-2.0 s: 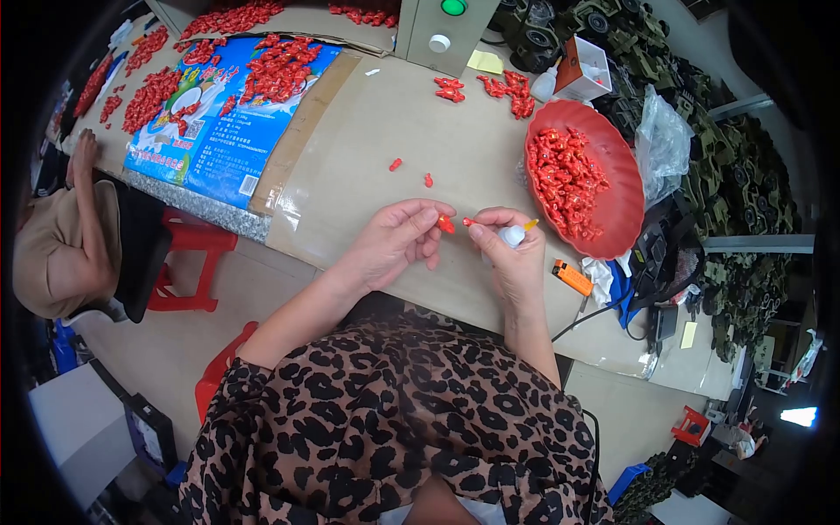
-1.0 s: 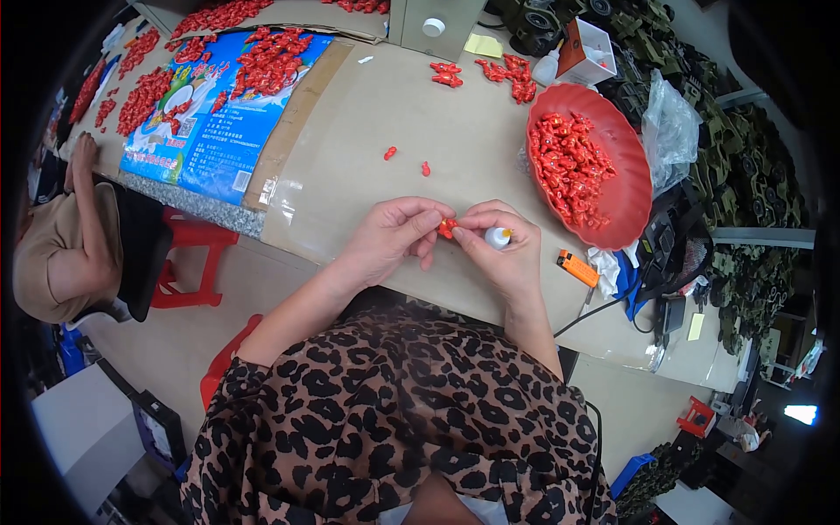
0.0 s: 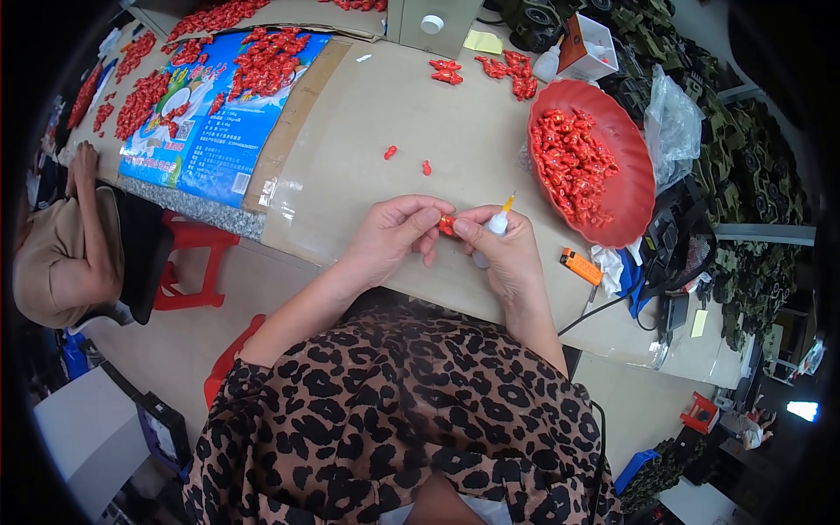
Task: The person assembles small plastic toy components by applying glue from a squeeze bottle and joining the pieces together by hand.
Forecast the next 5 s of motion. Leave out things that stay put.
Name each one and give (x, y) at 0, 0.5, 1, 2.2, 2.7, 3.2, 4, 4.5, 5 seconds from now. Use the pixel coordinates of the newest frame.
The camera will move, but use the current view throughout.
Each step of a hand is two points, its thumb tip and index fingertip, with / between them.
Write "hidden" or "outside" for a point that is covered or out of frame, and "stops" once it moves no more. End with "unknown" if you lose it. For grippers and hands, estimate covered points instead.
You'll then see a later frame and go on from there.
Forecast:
left hand: (434, 212)/(451, 214) (439, 222)/(454, 218) (440, 224)/(453, 212) (454, 242)/(462, 224) (455, 229)/(462, 218) (457, 233)/(467, 225) (444, 235)/(456, 218) (445, 232)/(456, 213) (445, 227)/(455, 207)

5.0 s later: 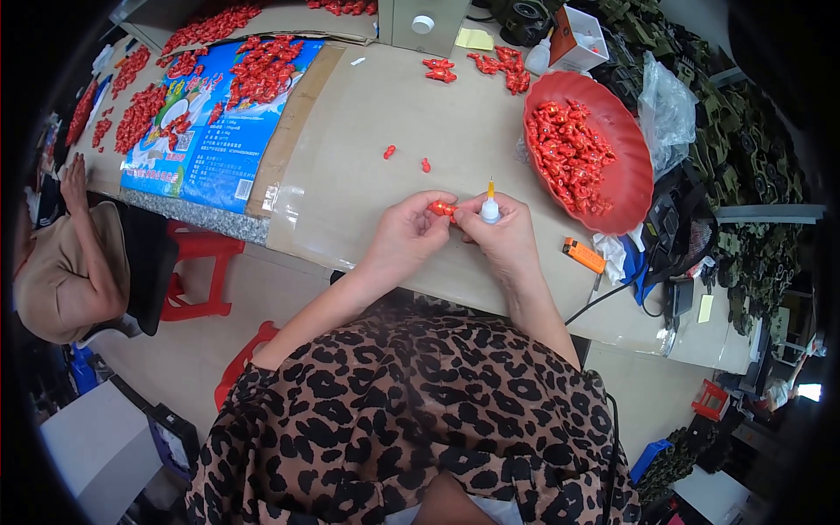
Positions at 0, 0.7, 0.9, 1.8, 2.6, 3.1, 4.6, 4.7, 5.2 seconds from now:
white glue bottle with yellow nozzle: (490, 211) (494, 217) (494, 217) (493, 211) (523, 215) (532, 219) (531, 224) (532, 223) (528, 216)
red plastic toy body: (441, 209) (444, 214) (445, 216) (445, 210) (482, 225) (475, 225) stops
left hand: (447, 223)/(456, 203) (446, 227)/(459, 208) (447, 229)/(461, 210) (446, 219)/(457, 203) (484, 233)/(481, 221) (266, 118)/(265, 108) (336, 9)/(337, 9) (346, 4)/(349, 2) (354, 6)/(364, 1)
right hand: (459, 213)/(460, 213) (461, 220)/(463, 216) (463, 221)/(465, 218) (462, 215)/(463, 215) (508, 192)/(505, 188) (521, 191)/(522, 195) (518, 208)/(520, 209) (518, 207)/(520, 209) (515, 200)/(516, 204)

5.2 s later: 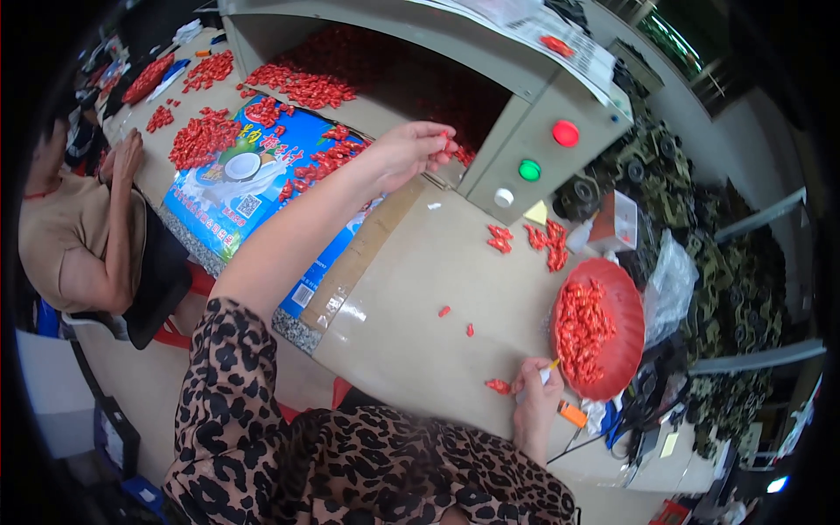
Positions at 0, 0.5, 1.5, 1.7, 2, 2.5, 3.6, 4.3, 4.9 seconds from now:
white glue bottle with yellow nozzle: (537, 379) (536, 363) (532, 384) (516, 374) (518, 373) (522, 388) stops
red plastic toy body: (445, 138) (459, 271) (470, 358) (452, 352) (453, 353) (460, 358) (463, 359) (463, 356) (461, 368)
left hand: (446, 142)/(453, 137) (458, 277)/(469, 267) (472, 370)/(469, 351) (456, 366)/(452, 347) (456, 365)/(450, 348) (466, 368)/(458, 352) (468, 369)/(461, 353) (467, 369)/(461, 350) (459, 350)/(471, 364)
right hand: (530, 365)/(529, 368) (544, 365)/(546, 351) (536, 384)/(539, 372) (516, 375)/(522, 364) (519, 372)/(521, 361) (519, 389)/(529, 378) (511, 388)/(525, 378) (514, 386)/(528, 378) (531, 385)/(532, 375)

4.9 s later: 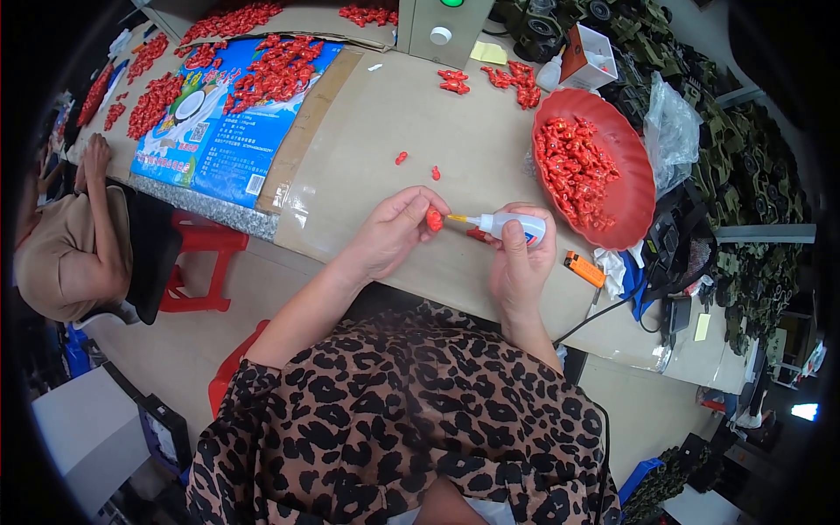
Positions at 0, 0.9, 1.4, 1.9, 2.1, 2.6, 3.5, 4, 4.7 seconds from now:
right hand: (517, 223)/(518, 214) (500, 232)/(516, 222) (499, 235)/(517, 225) unknown

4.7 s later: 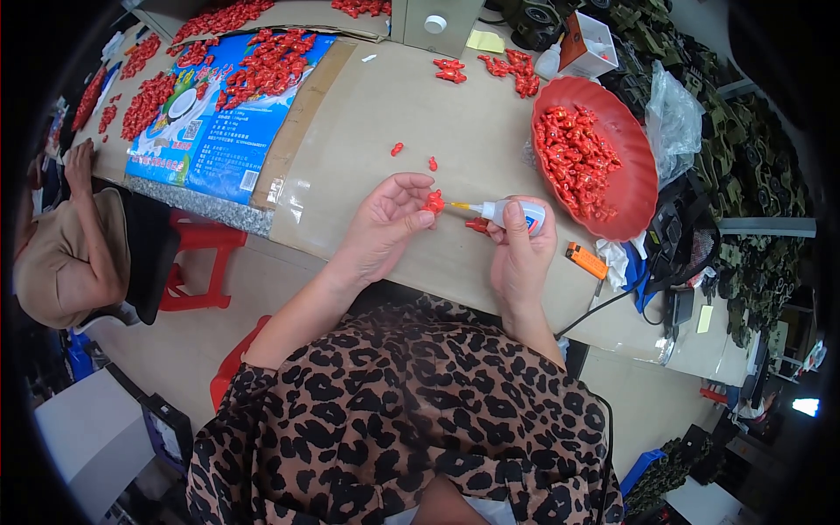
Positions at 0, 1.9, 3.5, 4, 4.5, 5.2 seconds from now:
white glue bottle with yellow nozzle: (512, 214) (509, 212) (506, 214) hidden hidden (511, 197)
red plastic toy body: (434, 202) hidden (435, 226) (433, 229) (430, 230) (423, 211)

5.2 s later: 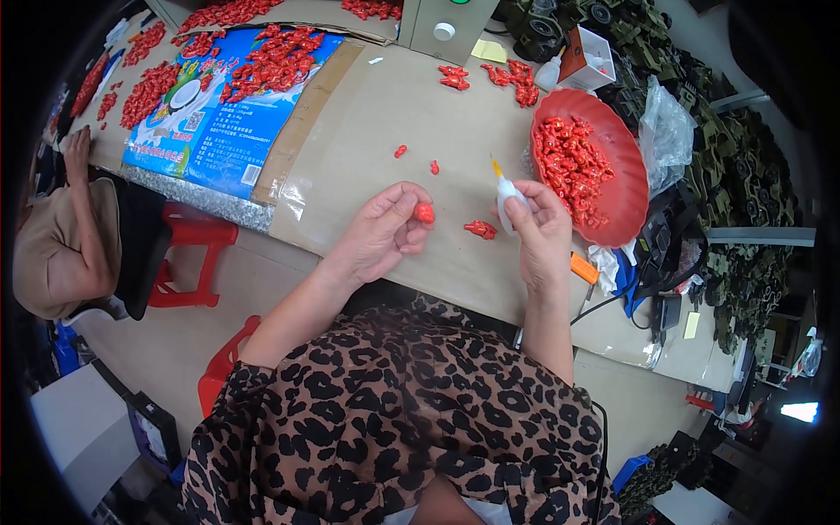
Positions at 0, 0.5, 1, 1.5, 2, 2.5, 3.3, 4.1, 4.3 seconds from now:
white glue bottle with yellow nozzle: (509, 202) (463, 151) (501, 187) (501, 241) (500, 245) (502, 238) (495, 236) (494, 244) (492, 244)
red plastic toy body: (424, 213) (425, 209) (437, 216) (458, 233) (459, 235) (454, 232) (448, 232) stops
small red plastic toy limb: (434, 168) (434, 168) (461, 183) (469, 226) (467, 231) (462, 232) hidden (455, 231) (452, 230)
left hand: (411, 197)/(428, 206) (405, 197)/(421, 197) (423, 215)/(437, 206) (449, 229)/(463, 224) (449, 233)/(461, 226) (445, 231)/(455, 223) (440, 231)/(451, 224) (448, 236)/(462, 226) (446, 236)/(460, 227)
right hand: (517, 201)/(515, 181) (437, 163)/(457, 161) (467, 181)/(469, 180) (488, 223)/(482, 225) (481, 231)/(480, 231) (473, 232)/(471, 231) (463, 234)/(462, 234) stops

